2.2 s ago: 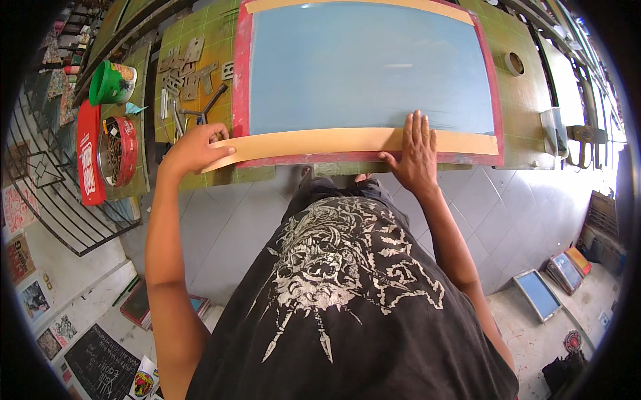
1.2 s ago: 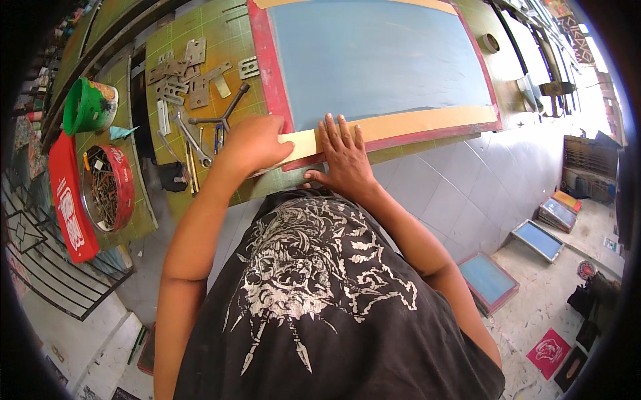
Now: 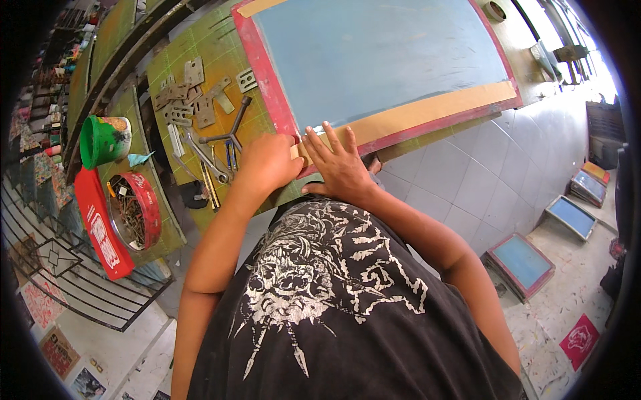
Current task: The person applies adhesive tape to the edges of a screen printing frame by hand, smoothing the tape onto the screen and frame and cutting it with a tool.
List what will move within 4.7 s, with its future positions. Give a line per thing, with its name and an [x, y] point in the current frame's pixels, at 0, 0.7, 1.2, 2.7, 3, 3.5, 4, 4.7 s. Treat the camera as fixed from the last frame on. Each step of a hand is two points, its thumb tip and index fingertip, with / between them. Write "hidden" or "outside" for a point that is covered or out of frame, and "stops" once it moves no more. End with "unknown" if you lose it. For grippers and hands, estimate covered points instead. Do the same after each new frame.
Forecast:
roll of tan adhesive tape: [280, 162] [256, 156] [259, 187] [461, 107] [559, 89] [540, 77] stops
green and yellow sponge: hidden hidden hidden [553, 69] [553, 69] [553, 69] [546, 65] [542, 57]
left hand: [298, 160]/[287, 155] [299, 165]/[291, 155] [269, 195]/[260, 169] [457, 111]/[446, 83] [536, 82]/[525, 66] [523, 92]/[505, 72] [339, 144]/[322, 140] [327, 160]/[315, 156]
right hand: [304, 189]/[306, 138] [308, 191]/[307, 137] [300, 185]/[311, 128] [514, 91]/[523, 78] [531, 102]/[524, 76] [527, 75]/[527, 67] [542, 71]/[544, 66] [540, 60]/[538, 56]

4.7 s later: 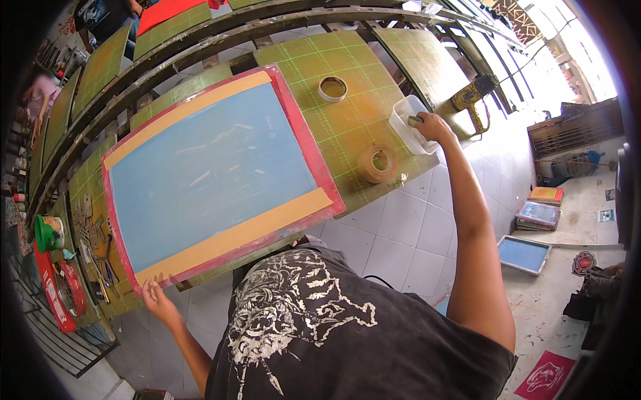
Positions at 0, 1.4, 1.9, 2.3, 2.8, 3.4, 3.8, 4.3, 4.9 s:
green and yellow sponge: [416, 121] [384, 87] [269, 77] [290, 134] [323, 159] [108, 179] [110, 172] [135, 274] [133, 275]
left hand: [153, 284]/[150, 278] [207, 321]/[210, 321] [231, 339]/[233, 339] [225, 326]/[227, 327] [216, 317]/[218, 317] [217, 331]/[221, 331] [233, 357]/[236, 356] [197, 331]/[201, 330] [206, 341]/[209, 340]
right hand: [416, 124]/[416, 119] [383, 93]/[386, 79] [273, 84]/[274, 73] [301, 142]/[296, 133] [329, 164]/[332, 160] [122, 172]/[121, 160] [121, 167]/[124, 155] [158, 271]/[153, 264] [157, 274]/[151, 266]

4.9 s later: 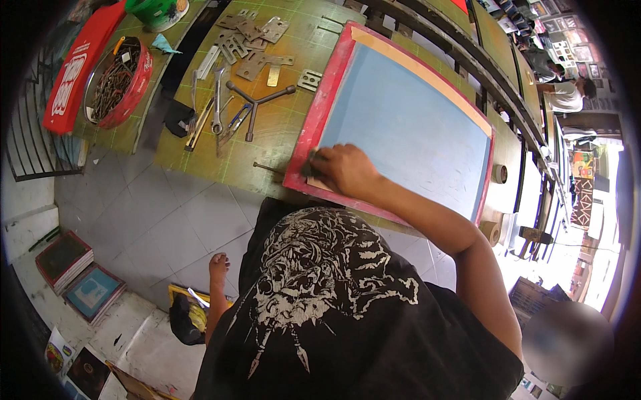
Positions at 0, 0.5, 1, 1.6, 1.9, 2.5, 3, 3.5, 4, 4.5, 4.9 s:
roll of tan adhesive tape: [490, 232] [490, 232] [490, 232] [490, 232] [490, 232] [504, 226] [413, 187] [361, 190] [317, 192] [307, 192] [311, 181]
green and yellow sponge: [314, 163] [381, 36] [528, 219] [512, 238] [516, 240] [516, 240] [516, 240] [516, 240] hidden hidden hidden
left hand: [224, 254]/[226, 253] [219, 249]/[222, 249] [266, 231]/[265, 233] [484, 248]/[492, 238] [485, 230]/[477, 216] [492, 243]/[494, 222] [404, 208]/[395, 180] [360, 210]/[339, 178] [336, 179]/[314, 186] [315, 163]/[294, 168] [317, 159]/[295, 159]
right hand: [322, 179]/[316, 164] [375, 43]/[382, 28] [521, 217]/[527, 217] [509, 230]/[512, 230] [486, 234]/[488, 231] [493, 226]/[492, 212] [440, 144]/[415, 138] [379, 154]/[384, 152] [363, 70]/[370, 71] [349, 40]/[358, 38] [351, 40]/[359, 39]

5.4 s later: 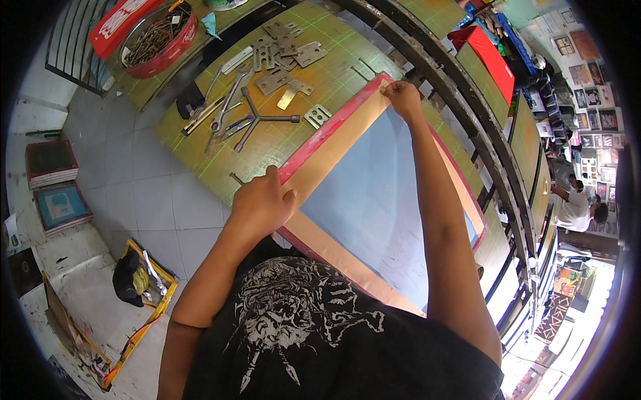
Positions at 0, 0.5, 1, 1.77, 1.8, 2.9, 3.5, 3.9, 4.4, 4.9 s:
roll of tan adhesive tape: [278, 205] [279, 203] [280, 203] [281, 202] [281, 202] [280, 206] [282, 207] [282, 205] [271, 209] [260, 220]
left hand: [290, 194]/[270, 186] [290, 191]/[271, 181] [290, 191]/[271, 180] [289, 191]/[271, 181] [289, 191]/[271, 181] [291, 189]/[273, 178] [294, 187]/[277, 176] [296, 186]/[277, 176] [288, 198]/[270, 180] [277, 197]/[259, 188]
right hand: [382, 91]/[388, 93] [383, 90]/[388, 93] [382, 90]/[387, 91] [381, 92]/[388, 90] [381, 92]/[388, 91] [372, 109]/[375, 86] [355, 126]/[362, 95] [332, 155]/[335, 115] [331, 156]/[335, 115] unknown

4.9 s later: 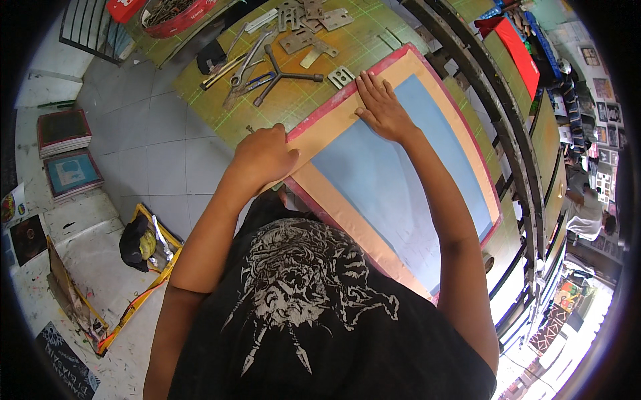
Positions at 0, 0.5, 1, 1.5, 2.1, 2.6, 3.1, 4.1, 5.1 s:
roll of tan adhesive tape: [274, 174] [275, 179] [270, 185] [272, 187] [272, 183] [277, 178] [287, 173] [261, 165] [260, 213]
left hand: [294, 153]/[276, 143] [293, 152]/[275, 146] [291, 160]/[274, 153] [294, 161]/[276, 153] [293, 157]/[275, 153] [291, 152]/[281, 149] [291, 162]/[282, 154] [301, 186]/[295, 178] [268, 214]/[267, 191]

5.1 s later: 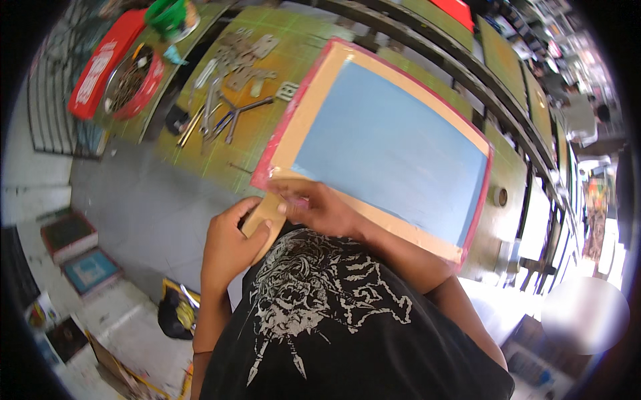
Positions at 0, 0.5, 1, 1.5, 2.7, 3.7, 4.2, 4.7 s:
roll of tan adhesive tape: [260, 226] [346, 241] [431, 276] [452, 279] [445, 273] stops
left hand: [266, 223]/[259, 205] [357, 245]/[364, 216] [442, 270]/[442, 248] [465, 264]/[456, 253] [456, 255]/[448, 251] [454, 252]/[441, 246] stops
right hand: [279, 211]/[275, 183] [382, 221]/[385, 199] [484, 212]/[485, 200] [484, 169]/[482, 159] [473, 148]/[472, 138] [481, 142]/[477, 134] [472, 165]/[469, 141] [468, 182]/[468, 157]

